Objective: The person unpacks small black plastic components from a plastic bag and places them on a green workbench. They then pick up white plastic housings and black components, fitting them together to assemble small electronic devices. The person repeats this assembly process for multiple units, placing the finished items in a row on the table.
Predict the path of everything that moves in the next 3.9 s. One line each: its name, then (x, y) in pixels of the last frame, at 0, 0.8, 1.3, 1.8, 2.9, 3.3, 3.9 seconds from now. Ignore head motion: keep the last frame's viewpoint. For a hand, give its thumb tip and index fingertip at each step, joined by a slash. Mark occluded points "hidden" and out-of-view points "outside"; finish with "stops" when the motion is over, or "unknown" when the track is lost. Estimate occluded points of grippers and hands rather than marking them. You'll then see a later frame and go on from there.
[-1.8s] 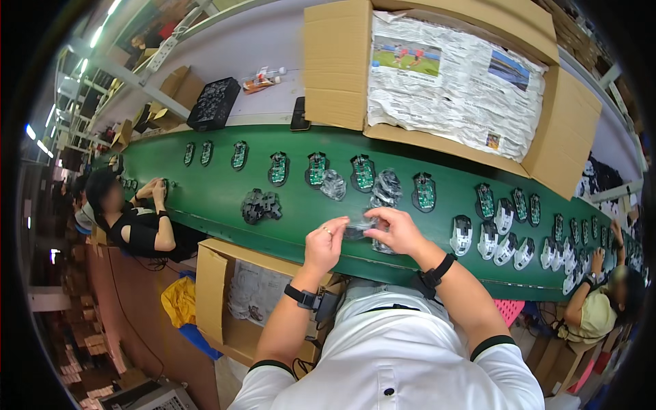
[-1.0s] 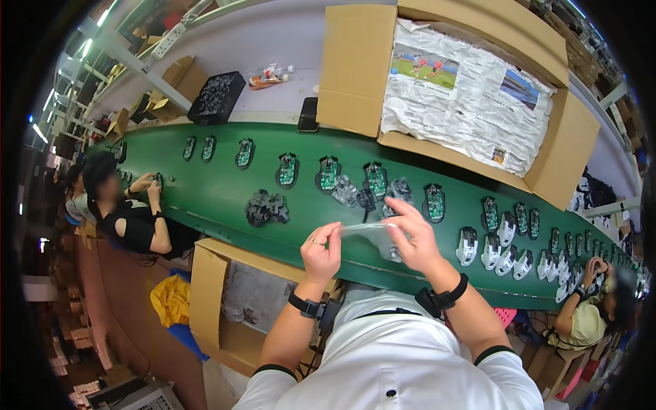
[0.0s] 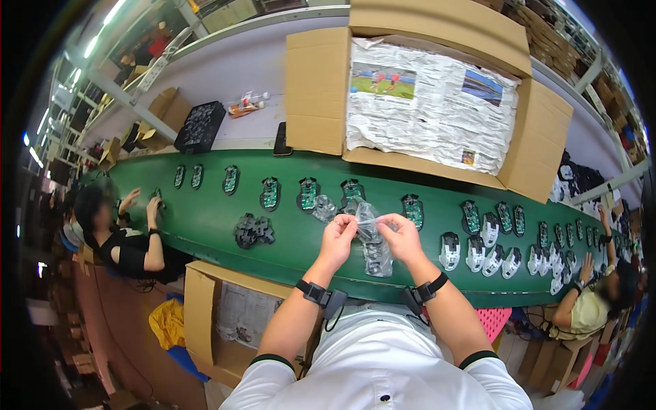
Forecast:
clear plastic bag: hidden hidden (391, 248) (387, 267) (377, 259) (367, 237) (395, 262)
clear plastic bag: (367, 220) (310, 221) (294, 216) (360, 274) (289, 261) (285, 270) (300, 236)
clear plastic bag: (324, 208) (324, 208) (324, 208) (324, 208) (324, 208) (321, 216) (353, 233)
clear plastic bag: hidden (369, 224) (376, 221) (384, 232) (301, 240) (295, 248) (314, 225)
left hand: (354, 222)/(356, 223) (306, 233)/(303, 231) (290, 229)/(282, 201) (366, 251)/(366, 246) (297, 237)/(288, 243) (294, 241)/(284, 252) (300, 230)/(294, 235)
right hand: (376, 229)/(380, 212) (371, 227)/(372, 216) (386, 215)/(380, 218) (385, 236)/(377, 237) (356, 226)/(359, 220) (351, 209)/(353, 207) (379, 209)/(382, 209)

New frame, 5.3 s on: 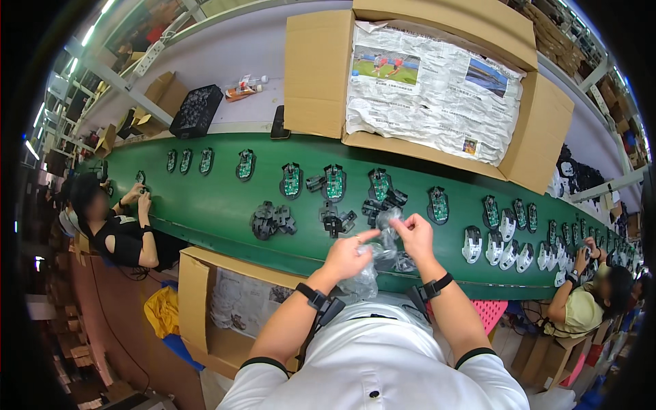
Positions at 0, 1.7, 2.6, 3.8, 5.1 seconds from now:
clear plastic bag: (359, 281) (358, 273) (353, 248) (380, 283) hidden
clear plastic bag: (385, 256) (416, 212) (441, 216) (421, 284) (421, 248)
clear plastic bag: hidden (381, 250) (367, 210) hidden hidden
clear plastic bag: (405, 263) (405, 263) (405, 263) (398, 244) (387, 224)
left hand: (367, 253)/(374, 240) (381, 240)/(373, 235) (351, 215)/(348, 213) (395, 248)/(393, 243) (374, 213)/(369, 213)
right hand: (397, 218)/(403, 229) (428, 223)/(433, 222) (453, 220)/(454, 218) (416, 242)/(423, 245) (405, 212)/(410, 209)

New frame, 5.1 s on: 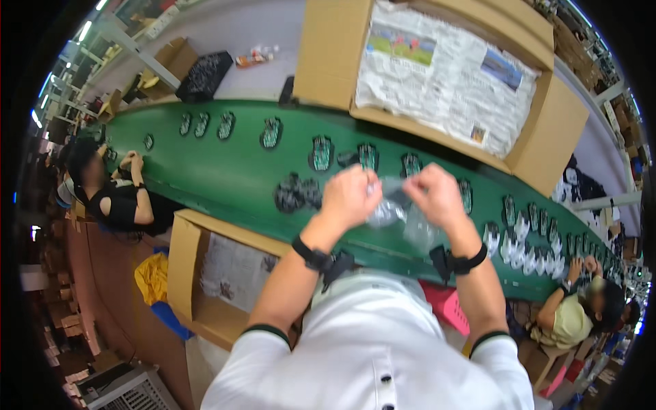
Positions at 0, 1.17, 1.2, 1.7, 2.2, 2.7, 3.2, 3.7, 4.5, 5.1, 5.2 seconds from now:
clear plastic bag: hidden (344, 314) (335, 321) (350, 302) (288, 369) hidden hidden hidden hidden hidden hidden
newspaper sheet: (236, 273) (236, 273) (236, 273) (236, 273) (236, 273) (236, 273) (236, 273) (236, 273) (262, 295) (270, 309) (260, 314)
left hand: (377, 189)/(371, 188) (337, 317)/(324, 316) (333, 323)/(319, 324) (322, 327)/(320, 325) (286, 370)/(280, 376) (303, 339)/(302, 336) (306, 353)/(306, 352) (304, 355)/(304, 356) (284, 306)/(260, 292) (269, 314)/(268, 306) (268, 333)/(262, 324)
right hand: (408, 191)/(413, 189) (319, 273)/(294, 291) (313, 280)/(287, 299) (377, 304)/(369, 301) (411, 292)/(412, 290) (334, 368)/(335, 366) (375, 341)/(379, 340) (386, 360)/(391, 357) (372, 332)/(370, 331) (309, 331)/(283, 316) (288, 325)/(257, 307)

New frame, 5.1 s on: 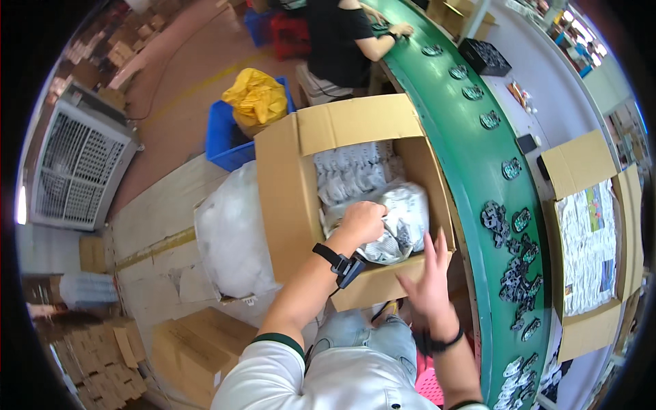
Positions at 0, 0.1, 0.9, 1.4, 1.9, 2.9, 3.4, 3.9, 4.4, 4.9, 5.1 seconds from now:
newspaper sheet: (390, 220) (402, 213) (319, 223) hidden hidden hidden hidden hidden hidden hidden hidden
stack of white plastic housings: hidden hidden hidden (365, 230) (365, 230) (370, 239) (373, 237) (371, 237) (387, 202) (491, 170) (481, 164)
left hand: (381, 222)/(384, 216) (386, 234)/(388, 222) (330, 240)/(327, 235) (322, 258)/(324, 257) (295, 256)/(291, 244) (360, 248)/(337, 232) (358, 240)/(342, 233) (358, 246)/(343, 234) (350, 226)/(340, 203) (458, 152)/(467, 133) (449, 139)/(460, 123)
right hand: (408, 270)/(426, 238) (395, 248)/(405, 207) (433, 352)/(433, 349) (391, 407)/(390, 404) (397, 233)/(403, 221) (387, 241)/(405, 219) (386, 235)/(404, 216) (387, 237)/(397, 224) (396, 215)/(418, 193) (494, 180)/(502, 191) (493, 171)/(494, 188)

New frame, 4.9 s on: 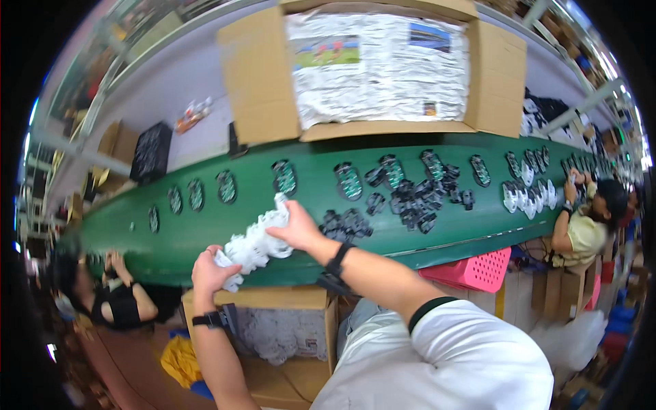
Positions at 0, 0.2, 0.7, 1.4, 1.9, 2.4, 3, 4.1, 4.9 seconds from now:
pile of black plastic components: (418, 202) (418, 202) (418, 202) (404, 209) (346, 223) (400, 214) stops
stack of white plastic housings: (251, 246) (247, 238) (304, 229) stops
white plastic housing: hidden hidden (260, 193) (260, 193) (260, 193) (281, 185) (421, 236) (442, 223) (449, 227)
black plastic component: hidden hidden hidden hidden hidden (416, 184) (442, 202) (462, 218) (463, 222)
left hand: (234, 275)/(215, 253) (224, 263)/(209, 233) (317, 212)/(314, 195) (395, 245)/(378, 209) (341, 254)/(329, 226) (292, 183)/(271, 185) (422, 241)/(410, 230) (442, 230)/(429, 212) (452, 232)/(442, 219)
right hand: (264, 234)/(281, 207) (257, 220)/(280, 205) (446, 193)/(456, 172) (417, 257)/(412, 220) (361, 264)/(353, 226) (405, 201)/(403, 187) (439, 200)/(435, 202) (454, 236)/(451, 203) (441, 245)/(436, 230)

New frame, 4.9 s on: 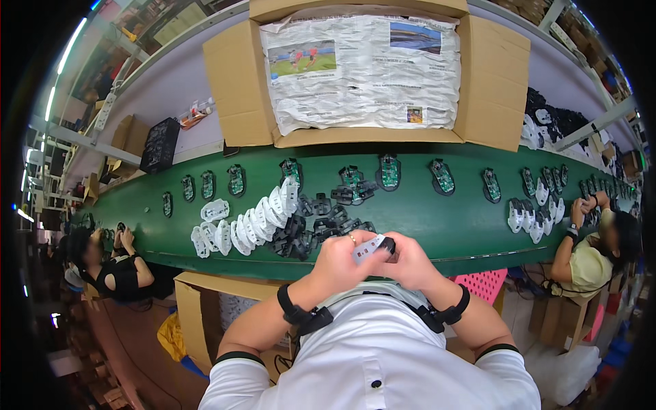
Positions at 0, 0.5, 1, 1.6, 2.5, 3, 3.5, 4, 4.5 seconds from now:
white plastic housing: (369, 249) (378, 241) (454, 231) stops
black plastic component: (388, 246) (388, 230) (458, 219) (458, 219) (458, 219) (458, 219) (458, 219) (458, 219) hidden
white plastic housing: (289, 194) (289, 194) (303, 185) (352, 238) (351, 232) (351, 227) (359, 243) (360, 238) (423, 216)
black plastic component: hidden hidden (364, 193) (403, 215) (375, 235) (377, 229) (376, 236) (376, 239) (430, 205)
left hand: (382, 254)/(375, 238) (375, 215)/(366, 210) (305, 192)/(299, 180) (341, 247)/(345, 219) (357, 248)/(352, 213) (357, 244)/(351, 208) (370, 259)/(366, 226) (372, 226)/(361, 232) (320, 211)/(324, 189)
right hand: (371, 265)/(371, 248) (403, 224)/(402, 224) (364, 199)/(367, 184) (396, 225)/(406, 205) (367, 247)/(371, 217) (366, 244)/(371, 214) (365, 252)/(367, 234) (373, 246)/(373, 233) (438, 202)/(437, 201)

